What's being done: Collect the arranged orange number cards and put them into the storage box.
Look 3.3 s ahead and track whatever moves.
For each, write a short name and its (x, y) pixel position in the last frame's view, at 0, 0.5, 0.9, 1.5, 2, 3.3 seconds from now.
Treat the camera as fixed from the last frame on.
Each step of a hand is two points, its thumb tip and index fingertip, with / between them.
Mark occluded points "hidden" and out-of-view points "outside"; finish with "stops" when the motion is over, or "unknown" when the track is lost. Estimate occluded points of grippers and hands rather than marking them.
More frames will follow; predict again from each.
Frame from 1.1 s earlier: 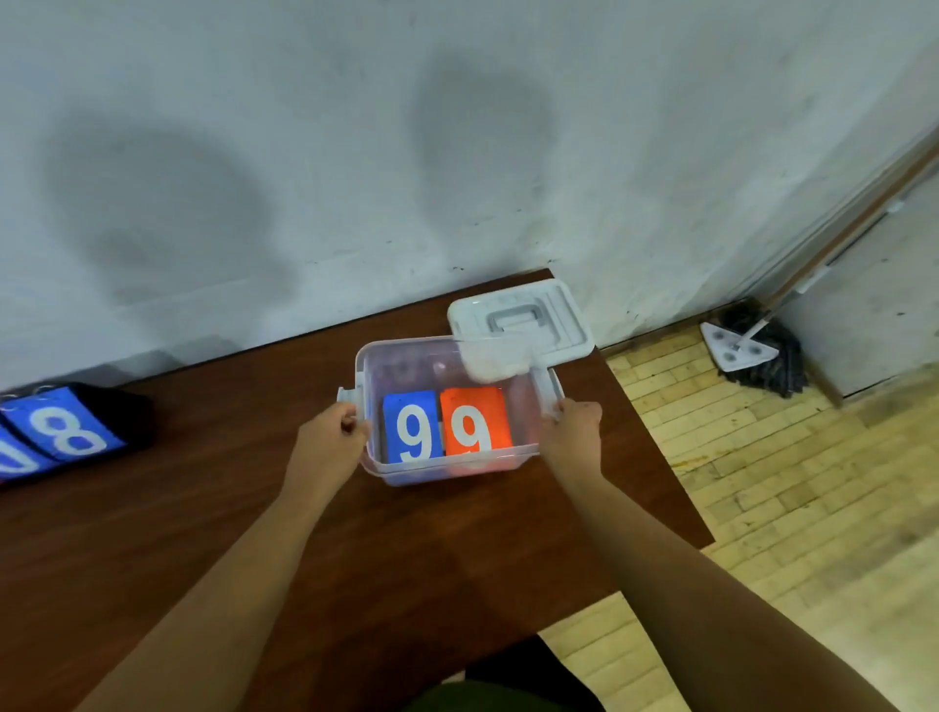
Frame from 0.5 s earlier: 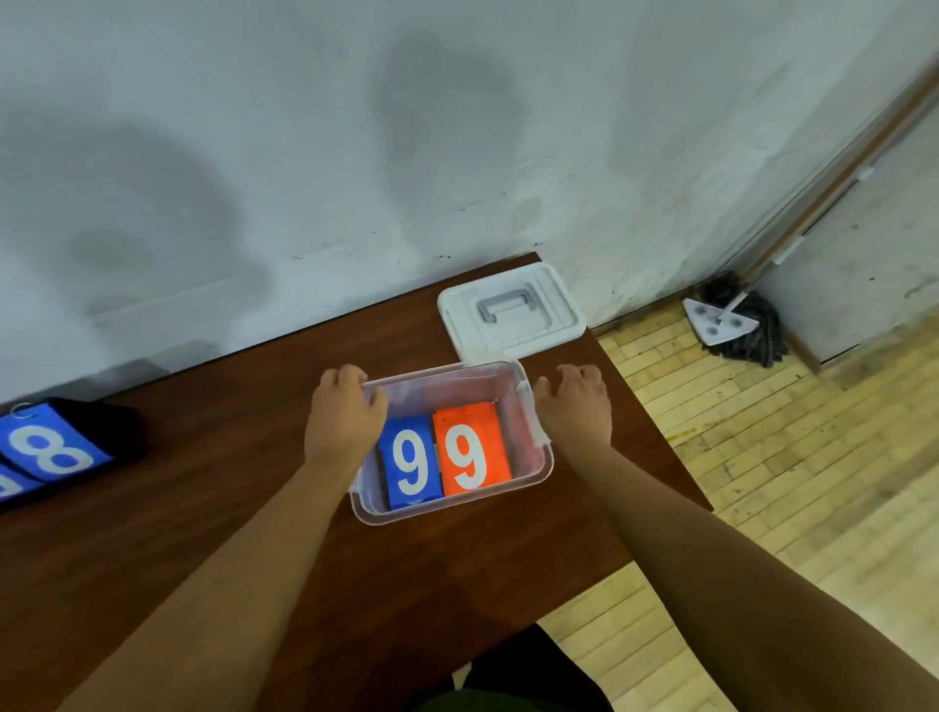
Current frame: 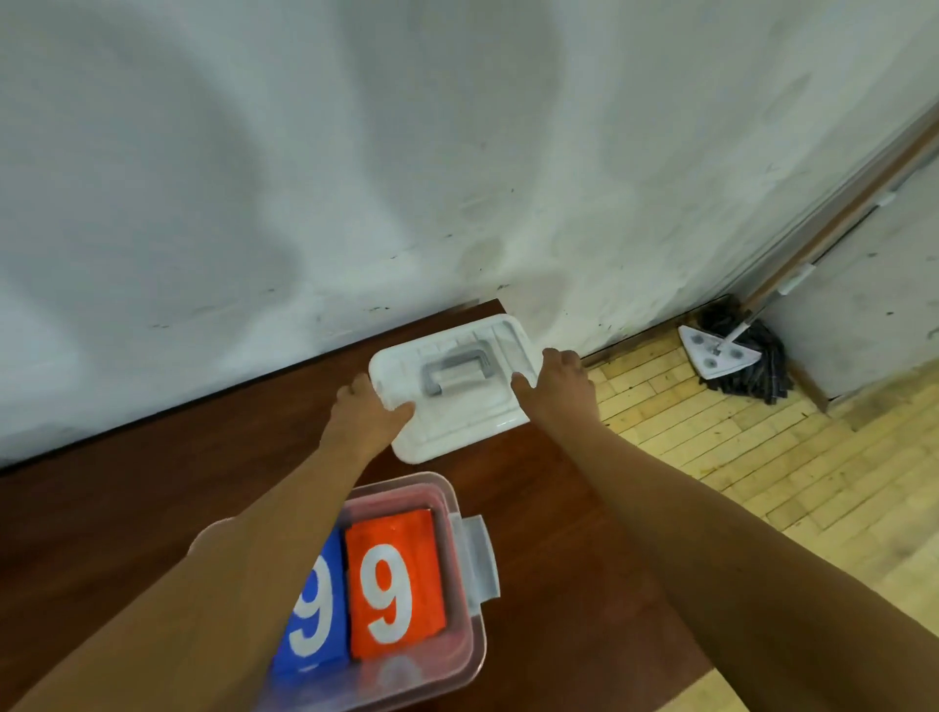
white box lid with gray handle: (456, 385) (464, 377) (426, 360) (324, 593) (336, 597) (318, 562)
left hand: (412, 404)/(362, 378) (431, 383)/(385, 364) (371, 387)/(330, 342) (279, 677)/(224, 577) (297, 707)/(227, 601) (227, 634)/(180, 613)
right hand: (519, 374)/(547, 358) (512, 372)/(536, 363) (484, 370)/(529, 339) (389, 603)/(470, 543) (445, 588)/(479, 540) (418, 526)/(436, 492)

